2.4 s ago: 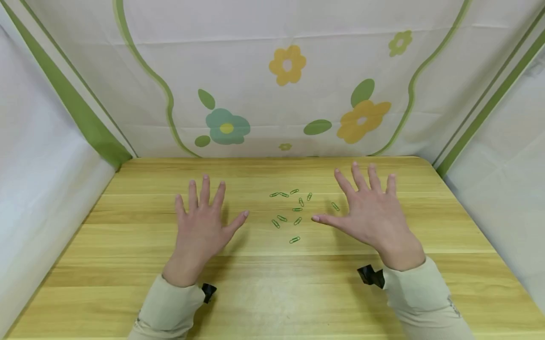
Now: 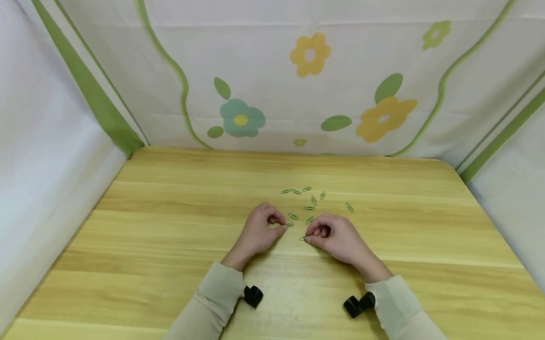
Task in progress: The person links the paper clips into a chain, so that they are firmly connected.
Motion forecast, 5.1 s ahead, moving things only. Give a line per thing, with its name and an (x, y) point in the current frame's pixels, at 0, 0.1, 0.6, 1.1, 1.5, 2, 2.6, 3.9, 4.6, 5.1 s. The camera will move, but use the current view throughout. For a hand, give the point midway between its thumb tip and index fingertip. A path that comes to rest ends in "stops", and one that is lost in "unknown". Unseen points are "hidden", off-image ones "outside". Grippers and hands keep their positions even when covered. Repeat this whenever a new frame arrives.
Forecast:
green paper clip: (289, 226) (288, 226) (289, 224) (287, 215) (288, 202) (300, 202) (303, 206) (302, 208) (306, 209) (308, 211)
green paper clip: (304, 238) (304, 238) (304, 238) (303, 236) (309, 220) (312, 212) (314, 209) (317, 207) stops
left hand: (286, 228) (286, 228) (286, 228) (283, 220) (286, 206) (297, 205) (299, 207) (300, 207) (303, 211) (306, 213)
right hand: (307, 240) (307, 240) (307, 240) (309, 240) (310, 226) (316, 215) (318, 209) stops

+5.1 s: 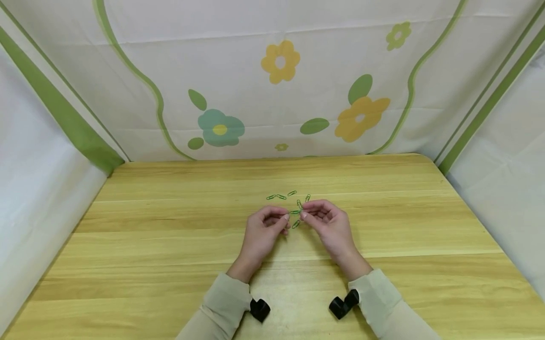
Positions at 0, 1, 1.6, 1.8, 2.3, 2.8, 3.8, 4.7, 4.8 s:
green paper clip: (301, 210) (298, 215) (295, 215) (294, 217) (296, 212) (300, 210) (277, 208) stops
left hand: (289, 217) (294, 221) (291, 218) (290, 217) (288, 215) (294, 220) (278, 213) stops
right hand: (303, 212) (300, 217) (295, 217) (293, 218) (298, 216) (302, 213) (297, 224) stops

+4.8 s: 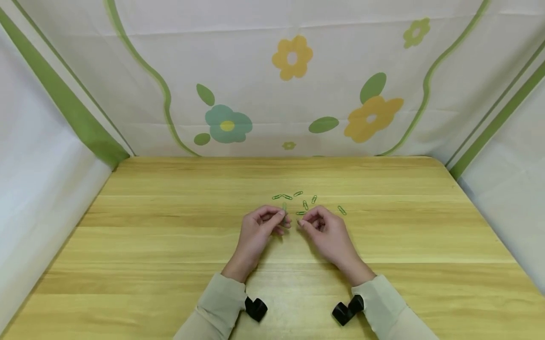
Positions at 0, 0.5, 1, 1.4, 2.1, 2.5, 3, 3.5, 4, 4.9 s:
green paper clip: (284, 208) (288, 210) (294, 214) (295, 216) (297, 221) (295, 220) (292, 214) hidden hidden hidden
green paper clip: (300, 222) (302, 215) (301, 212) (299, 211) (298, 217) (297, 217) (301, 213) (299, 219) (293, 213) (292, 213)
left hand: (286, 214) (289, 216) (292, 218) (293, 221) (296, 227) (294, 224) (291, 217) (299, 224) (293, 218) (290, 217)
right hand: (301, 224) (305, 216) (304, 213) (302, 213) (299, 219) (297, 219) (304, 215) (302, 219) (352, 203) (343, 211)

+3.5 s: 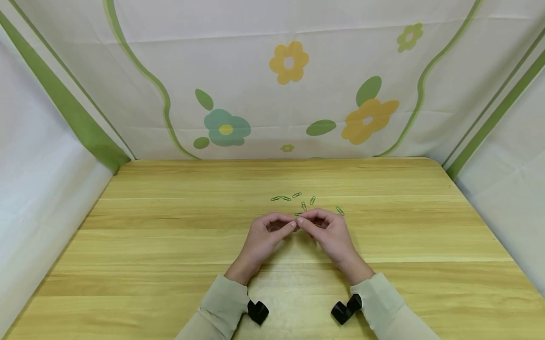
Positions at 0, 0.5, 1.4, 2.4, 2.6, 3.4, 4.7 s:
green paper clip: (340, 211) (340, 211) (338, 210) (307, 211) (301, 215) stops
left hand: (297, 225) (291, 219) (289, 218) (290, 219) (290, 220) stops
right hand: (300, 220) (349, 204) (340, 212) (310, 215) (304, 218) stops

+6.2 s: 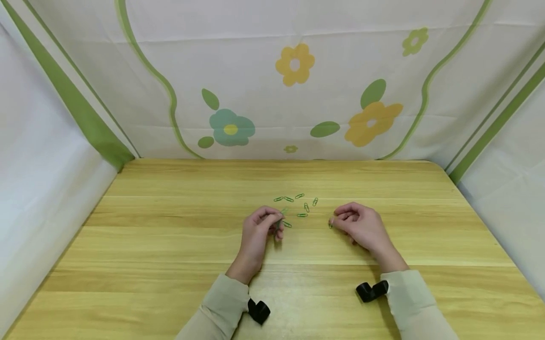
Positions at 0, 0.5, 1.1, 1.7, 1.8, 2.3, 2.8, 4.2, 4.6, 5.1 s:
green paper clip: (284, 212) (286, 212) (289, 213) (293, 214) (293, 215) (293, 221) (297, 224) stops
green paper clip: (330, 223) (332, 223) (331, 222) (320, 218) (316, 218) (306, 219) (303, 221) (301, 225) (303, 225) (308, 221)
left hand: (283, 217) (283, 219) (288, 220) (291, 221) (291, 222) (292, 227) stops
right hand: (334, 219) (334, 224) (333, 222) (322, 217) (319, 217) (309, 219) (306, 222) (303, 228) (303, 228) (309, 222)

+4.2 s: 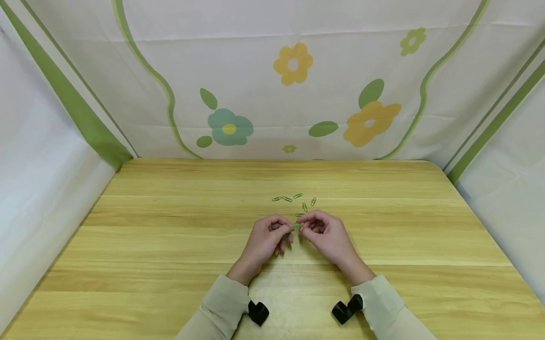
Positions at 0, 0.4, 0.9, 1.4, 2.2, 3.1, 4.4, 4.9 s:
green paper clip: (295, 226) (295, 226) (298, 222) (315, 214) hidden hidden hidden hidden
green paper clip: (299, 225) (301, 225) (306, 220) (322, 208) (298, 225) (273, 206) (280, 211) (282, 212)
green paper clip: hidden hidden hidden hidden hidden (284, 224) (299, 215) (297, 215)
left hand: (293, 230) (293, 229) (293, 227) (294, 224) (300, 224) (271, 211) (278, 217) (280, 218)
right hand: (301, 227) (301, 227) (307, 221) (325, 210) (298, 226) (287, 228) (301, 216) (298, 218)

